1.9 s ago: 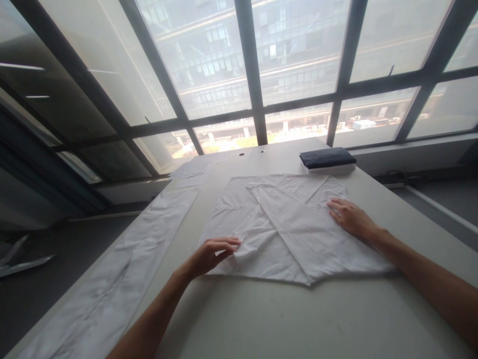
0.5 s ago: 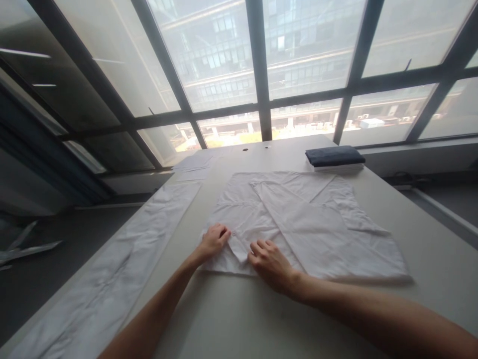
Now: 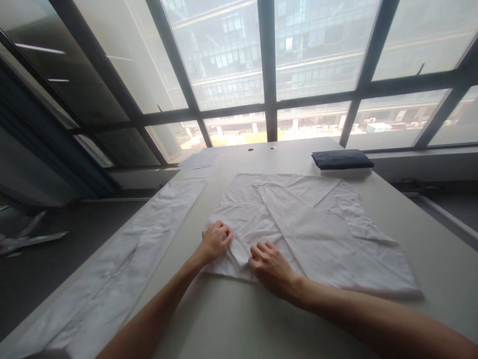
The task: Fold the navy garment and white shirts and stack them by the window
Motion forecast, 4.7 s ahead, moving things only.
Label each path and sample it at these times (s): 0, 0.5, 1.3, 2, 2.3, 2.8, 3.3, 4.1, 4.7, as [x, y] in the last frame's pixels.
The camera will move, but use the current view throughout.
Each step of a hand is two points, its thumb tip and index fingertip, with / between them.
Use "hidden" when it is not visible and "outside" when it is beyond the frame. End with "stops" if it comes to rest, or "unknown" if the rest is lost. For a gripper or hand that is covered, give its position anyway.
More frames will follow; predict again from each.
white long-sleeved shirt: [299, 225] [297, 222] [297, 222] [290, 224] [290, 224] [290, 224] [286, 228] [291, 234] [291, 227]
left hand: [230, 232]/[229, 237] [232, 231]/[229, 241] [230, 236]/[226, 243] [254, 250]/[263, 232] [255, 257]/[263, 238] [253, 268]/[263, 248] [253, 267]/[262, 246] [205, 290]/[216, 256] [190, 260]/[192, 259]
right hand: [253, 266]/[255, 268] [274, 209]/[274, 200] [287, 221]/[291, 207] [288, 223]/[290, 208] [288, 212]/[287, 204] [321, 172]/[309, 169] [331, 169]/[328, 169] [391, 294]/[373, 271] unknown

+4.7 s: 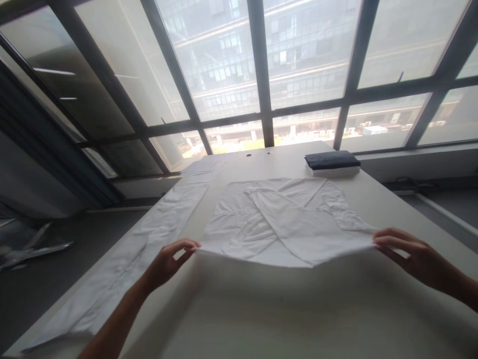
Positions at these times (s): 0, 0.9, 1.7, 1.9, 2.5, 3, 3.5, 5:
white long-sleeved shirt: [285, 221] [283, 208] stops
left hand: [195, 250]/[197, 251] [220, 211]/[221, 214] [239, 218]/[242, 209] [255, 232]/[256, 218] [244, 227]/[242, 216] [244, 227]/[242, 216] [225, 216]/[225, 211] [224, 214]/[227, 208]

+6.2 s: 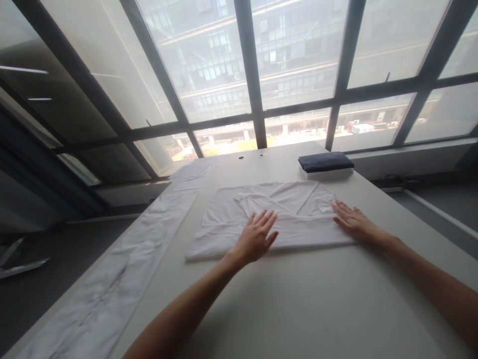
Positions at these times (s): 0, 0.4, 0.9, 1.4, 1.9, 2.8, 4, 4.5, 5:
left hand: [276, 233]/[276, 216] [306, 237]/[305, 222] [305, 236]/[306, 226] [306, 237]/[305, 221] [307, 237]/[304, 219] [260, 240]/[258, 223] [227, 244]/[222, 221] [217, 239]/[209, 224] [233, 250]/[233, 230]
right hand: [334, 219]/[330, 206] [333, 220]/[330, 205] [304, 210]/[291, 216] [349, 196]/[330, 192] [307, 229]/[303, 215] [306, 230]/[303, 216] [307, 237]/[298, 224] stops

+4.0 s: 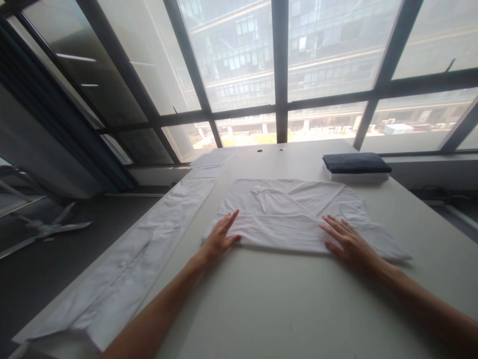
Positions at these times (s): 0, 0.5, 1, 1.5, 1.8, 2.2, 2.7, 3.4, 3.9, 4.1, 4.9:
white long-sleeved shirt: [296, 214] [296, 214] [296, 214] [296, 214] [296, 214] [296, 214] [296, 214] [293, 226] [291, 228] stops
left hand: [242, 235]/[238, 211] [232, 229]/[225, 213] [248, 242]/[248, 221] [251, 241]/[252, 224] [216, 223]/[215, 214] [254, 245]/[257, 227] [256, 254]/[258, 238] [268, 259]/[273, 237] [245, 208]/[247, 201] [239, 191]/[241, 187] [234, 182]/[235, 182]
right hand: [327, 241]/[318, 226] [326, 241]/[319, 226] [326, 241]/[318, 226] [326, 242]/[318, 226] [326, 241]/[317, 226] [323, 247]/[311, 232] [321, 250]/[315, 243] [318, 256]/[304, 237] [342, 203]/[335, 199] [331, 190]/[325, 186] [325, 183]/[321, 184]

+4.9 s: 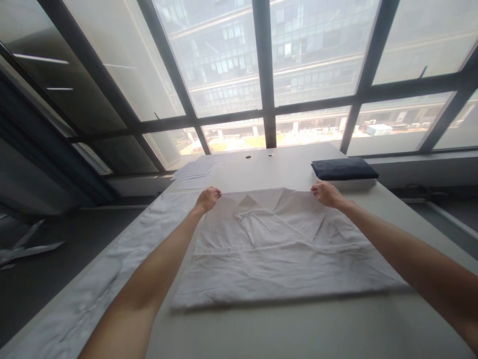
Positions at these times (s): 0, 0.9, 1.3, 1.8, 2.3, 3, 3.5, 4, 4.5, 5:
white long-sleeved shirt: [278, 244] [279, 256] [280, 257] [284, 251] [283, 251] [285, 253] [287, 255] [280, 246] [286, 246] [287, 245]
left hand: [220, 195]/[222, 195] [210, 243]/[213, 244] [212, 248]/[218, 246] [244, 228]/[245, 216] [245, 230]/[244, 216] [241, 250]/[245, 242] [219, 229]/[223, 229] [233, 217]/[237, 206] [238, 221]/[237, 210] [244, 219]/[238, 203]
right hand: [316, 193]/[311, 193] [335, 220]/[330, 224] [336, 224]/[330, 228] [335, 228]/[328, 229] [336, 230]/[327, 230] [334, 229]/[327, 229] [328, 208]/[324, 209] [286, 206]/[279, 202] [256, 212]/[254, 202] [256, 208]/[253, 209]

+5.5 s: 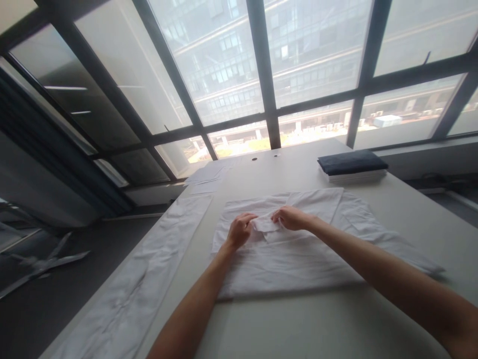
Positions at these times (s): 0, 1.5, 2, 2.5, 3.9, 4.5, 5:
white long-sleeved shirt: [299, 240] [292, 243] [290, 241] [292, 241] [292, 242] [285, 243] [285, 243]
left hand: [251, 221]/[260, 216] [238, 200]/[239, 197] [266, 231]/[275, 221] [264, 234]/[272, 232] [264, 253]/[271, 234] [235, 199]/[235, 193] [230, 197]/[229, 197]
right hand: [280, 219]/[271, 223] [330, 193]/[324, 189] [322, 194]/[316, 191] [285, 214]/[282, 215] [277, 248]/[268, 243] [325, 192]/[323, 193] [331, 187]/[327, 187]

